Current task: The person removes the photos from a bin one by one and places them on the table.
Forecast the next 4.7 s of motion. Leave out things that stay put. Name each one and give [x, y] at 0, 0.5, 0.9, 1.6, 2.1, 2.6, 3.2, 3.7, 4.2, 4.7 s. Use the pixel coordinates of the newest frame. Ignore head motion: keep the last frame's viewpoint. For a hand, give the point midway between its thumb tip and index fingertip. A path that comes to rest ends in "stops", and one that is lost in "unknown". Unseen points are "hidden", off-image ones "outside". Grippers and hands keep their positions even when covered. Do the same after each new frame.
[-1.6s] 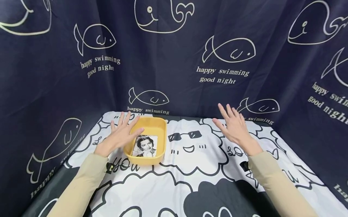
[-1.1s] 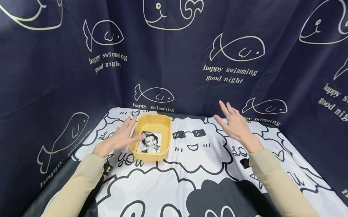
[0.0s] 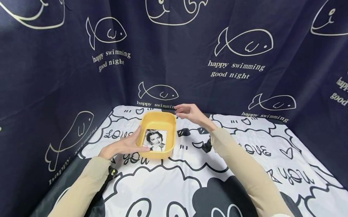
black-and-white close-up portrait photo: [155, 140] [155, 140] [155, 140] [155, 140] [156, 139] [155, 136] [165, 123] [197, 125] [215, 136] [215, 138]
right hand: [179, 112] [161, 122] [158, 131] [163, 132] [162, 134] [160, 128] [170, 113] [200, 116] [217, 127] [216, 131]

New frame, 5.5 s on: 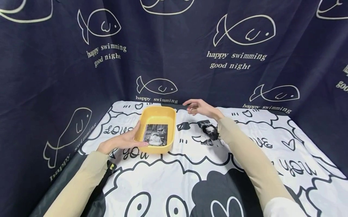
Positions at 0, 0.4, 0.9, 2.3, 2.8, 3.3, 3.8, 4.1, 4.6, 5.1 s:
dark black-and-white scene photo: [156, 135] [156, 135] [156, 135] [157, 134] [156, 133] [155, 131] [155, 130] [158, 124] [176, 112] [207, 118]
right hand: [189, 110] [169, 112] [162, 122] [163, 129] [162, 127] [161, 125] [160, 119] [164, 113] [182, 102] [212, 107]

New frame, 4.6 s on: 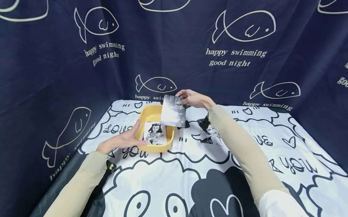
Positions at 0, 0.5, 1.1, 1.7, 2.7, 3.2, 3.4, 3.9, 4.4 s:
dark black-and-white scene photo: [173, 111] [205, 117] [235, 128] [238, 134] [238, 136] [232, 136] stops
right hand: [181, 100] [212, 106] [241, 118] [243, 125] [234, 121] [195, 105] [180, 104] [159, 116] [158, 122]

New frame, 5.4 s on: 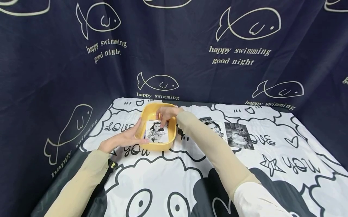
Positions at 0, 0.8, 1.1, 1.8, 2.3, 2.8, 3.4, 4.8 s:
black-and-white photo of long-haired woman: [157, 131] [155, 128] [155, 125] [170, 114] [200, 114] [236, 125] [266, 137] [267, 138]
right hand: [162, 124] [159, 119] [160, 115] [177, 105] [205, 105] [242, 116] [272, 128] [259, 123]

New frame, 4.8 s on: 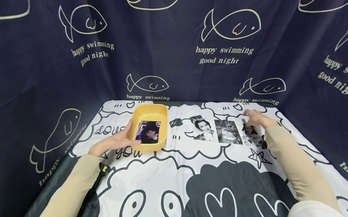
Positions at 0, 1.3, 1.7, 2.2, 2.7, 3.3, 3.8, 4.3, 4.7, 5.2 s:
purple-toned portrait photo: [148, 132] [148, 132] [148, 132] [148, 132] [146, 132] [146, 131] [145, 130] [147, 128] [150, 123] [156, 116]
right hand: [246, 119] [158, 109] [149, 119] [152, 121] [154, 123] [155, 126] [152, 121] [152, 117] [155, 110] [164, 104]

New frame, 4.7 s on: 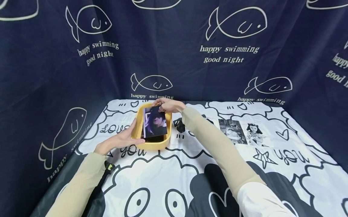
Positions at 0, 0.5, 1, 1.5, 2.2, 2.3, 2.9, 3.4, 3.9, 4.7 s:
purple-toned portrait photo: [155, 122] [161, 115] [182, 113] [213, 116] [268, 127] [273, 130] [292, 139] [283, 135] [281, 137] [288, 138]
right hand: [159, 110] [168, 103] [189, 102] [219, 105] [271, 115] [278, 117] [291, 124] [285, 124] [280, 123] [223, 94]

